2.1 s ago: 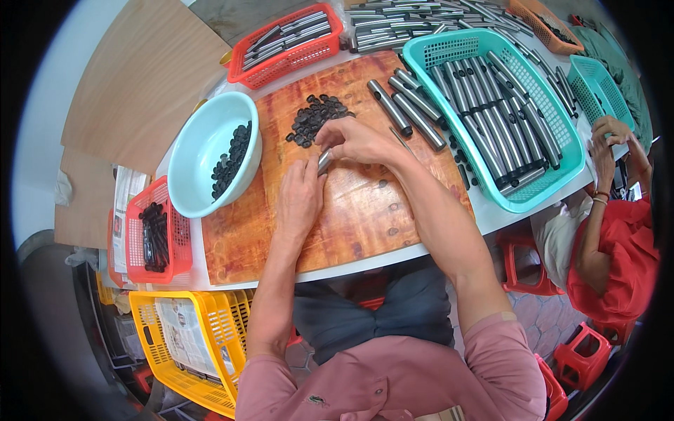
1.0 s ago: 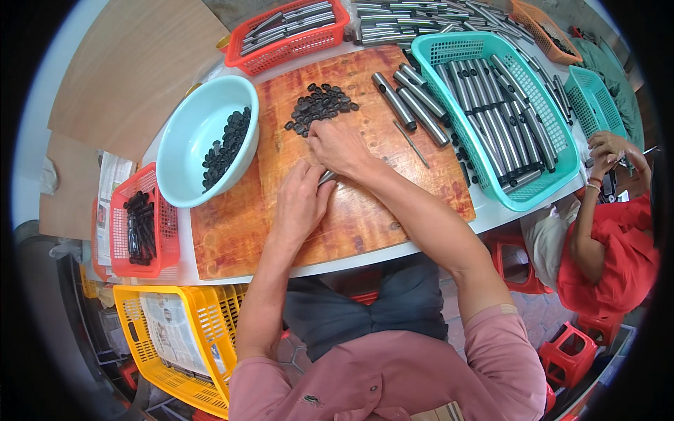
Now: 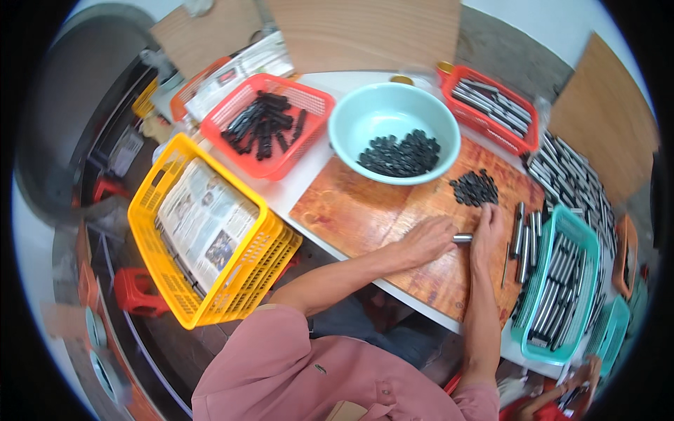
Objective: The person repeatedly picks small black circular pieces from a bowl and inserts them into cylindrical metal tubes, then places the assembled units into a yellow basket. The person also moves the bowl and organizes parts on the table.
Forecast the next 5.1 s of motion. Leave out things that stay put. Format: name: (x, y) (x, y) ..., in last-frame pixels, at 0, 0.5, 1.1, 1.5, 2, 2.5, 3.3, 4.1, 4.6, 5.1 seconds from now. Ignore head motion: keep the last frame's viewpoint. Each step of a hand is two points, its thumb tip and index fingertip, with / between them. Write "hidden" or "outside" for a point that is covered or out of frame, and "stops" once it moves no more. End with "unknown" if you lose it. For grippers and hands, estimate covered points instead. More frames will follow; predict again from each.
steel tube with black end: (455, 239) (285, 259) (200, 284) (204, 280) (233, 234) (224, 251) (260, 208) (259, 210) (259, 210) hidden
left hand: (452, 247)/(453, 232) (288, 246)/(291, 235) (198, 277)/(191, 264) (202, 273)/(195, 262) (231, 226)/(225, 212) (223, 242)/(216, 230) (256, 205)/(246, 198) (256, 222)/(240, 207) (232, 225)/(217, 215) (222, 240)/(211, 230)
right hand: (484, 206)/(480, 207) (480, 202)/(477, 205) (483, 201)/(483, 203) (481, 202)/(482, 205) (479, 201)/(478, 204) (477, 204)/(477, 207) (477, 205)/(478, 207) (476, 204)/(476, 208) (472, 206)/(472, 208) (468, 209)/(468, 208)

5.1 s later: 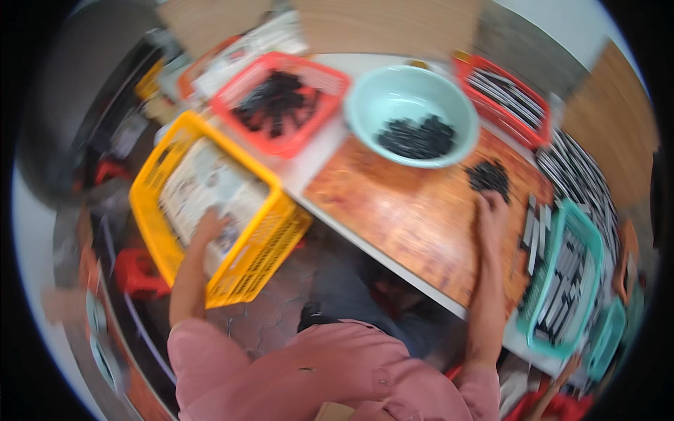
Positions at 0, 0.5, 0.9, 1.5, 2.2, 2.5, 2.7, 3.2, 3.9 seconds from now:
steel tube with black end: (529, 223) (529, 223) (528, 215) (489, 198) (477, 191) stops
left hand: (229, 218)/(218, 208) (206, 186)/(201, 174) (389, 213)/(395, 207) (483, 184)/(488, 182) (477, 176)/(487, 178) (478, 179)/(487, 180) (478, 178)/(486, 180) (472, 171)/(482, 171) (475, 174)/(483, 175)
right hand: (481, 197)/(481, 197) (485, 198)/(489, 196) (524, 214)/(528, 212) (487, 194)/(495, 187) (499, 201)/(502, 199) (500, 201)/(502, 200) (495, 201)/(498, 196) (489, 203)/(493, 197) (486, 204)/(488, 198)

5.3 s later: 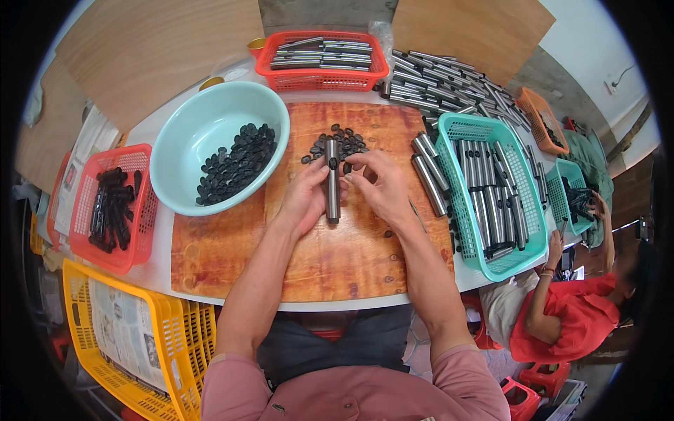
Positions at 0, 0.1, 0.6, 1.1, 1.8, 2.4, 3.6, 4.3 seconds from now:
steel tube with black end: (333, 181) (335, 183) (338, 187) (345, 185) (347, 183) (338, 187) (336, 205) (334, 208)
left hand: (327, 166)/(338, 156) (331, 168)/(342, 155) (334, 172)/(343, 157) (346, 171)/(353, 160) (349, 163)/(355, 157) (336, 157)/(350, 167) (348, 182)/(356, 185) (342, 180)/(351, 192)
right hand: (351, 178)/(350, 161) (346, 179)/(346, 161) (347, 179)/(345, 165) (360, 176)/(352, 162) (361, 170)/(358, 157) (369, 164)/(368, 148) (351, 166)/(350, 167) (348, 166)/(347, 169)

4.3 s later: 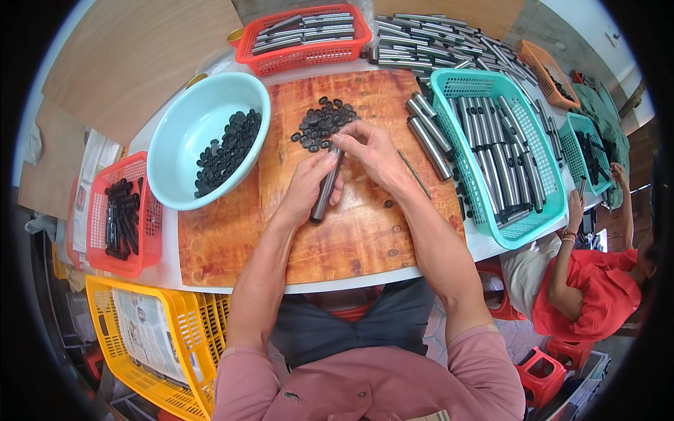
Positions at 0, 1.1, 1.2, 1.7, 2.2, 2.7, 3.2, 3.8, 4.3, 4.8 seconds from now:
steel tube with black end: (327, 183) (323, 161) (321, 162) (322, 171) (325, 178) (325, 197) (322, 205) (298, 205) (192, 302) (138, 297)
left hand: (332, 153)/(345, 164) (331, 168)/(327, 150) (325, 172)/(323, 153) (321, 183)/(321, 166) (327, 189)/(324, 171) (331, 203)/(327, 187) (332, 207)/(326, 194) (286, 179)/(306, 180) (190, 298)/(186, 272) (129, 291)/(136, 294)
right hand: (335, 137)/(337, 141) (339, 140)/(334, 134) (338, 145)/(332, 139) (341, 163)/(330, 150) (346, 170)/(334, 159) (317, 150)/(325, 150) (321, 155)/(329, 151) (335, 131)/(341, 137) (342, 132)/(344, 134) (343, 128)/(349, 134)

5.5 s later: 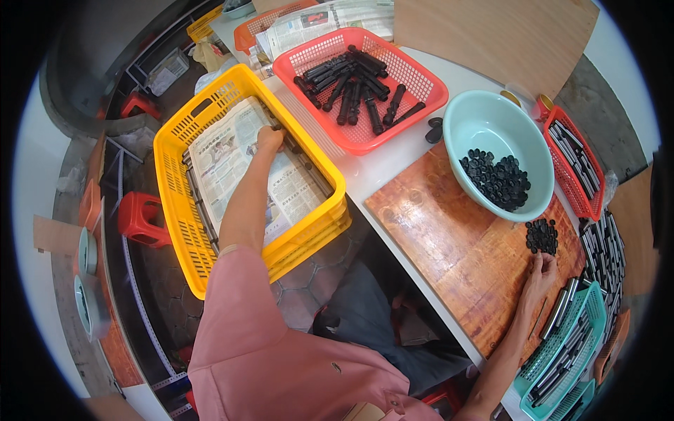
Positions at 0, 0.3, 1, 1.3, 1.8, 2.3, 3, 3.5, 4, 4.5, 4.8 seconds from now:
steel tube with black end: (554, 315) (554, 315) (554, 315) (554, 315) (554, 315) (554, 315) hidden hidden hidden (535, 259) (537, 248)
left hand: (284, 130)/(281, 136) (286, 133)/(282, 135) (283, 130)/(276, 121) (284, 134)/(278, 126) (280, 127)/(270, 118) (250, 159)/(242, 146) (221, 137)/(219, 130) (504, 272)/(510, 266) (537, 263)/(536, 265) (553, 245)/(549, 261) (539, 245)/(544, 244)
right hand: (541, 253)/(539, 257) (540, 252)/(538, 256) (541, 253)/(538, 258) (539, 253)/(538, 257) (537, 255)/(536, 255) (529, 248)/(529, 249) (552, 295)/(563, 289) (562, 292)/(569, 292) (563, 293)/(570, 295) (540, 269)/(548, 255) (537, 267)/(546, 256)

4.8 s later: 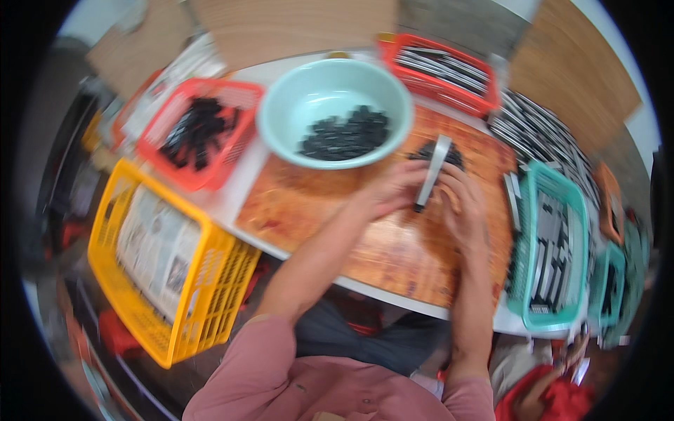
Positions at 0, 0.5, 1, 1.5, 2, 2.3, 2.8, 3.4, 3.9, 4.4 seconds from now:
steel tube with black end: (433, 174) (418, 170) (423, 177) (421, 176) (421, 178) (420, 177) (415, 176) stops
small black oval cap: hidden hidden hidden (456, 189) (451, 190) (441, 197) (441, 197) (434, 188) stops
left hand: (431, 170)/(442, 165) (414, 161)/(432, 160) (422, 168)/(433, 165) (420, 167)/(430, 161) (421, 170)/(432, 163) (420, 169)/(430, 163) (422, 169)/(428, 163) (433, 180)/(432, 169) stops
right hand: (445, 192)/(443, 176) (464, 182)/(466, 174) (463, 185)/(465, 176) (457, 190)/(460, 184) (450, 192)/(453, 187) (441, 198)/(439, 193) (442, 197)/(444, 189) (439, 190)/(440, 183) (432, 195)/(436, 183) (437, 197)/(438, 181)

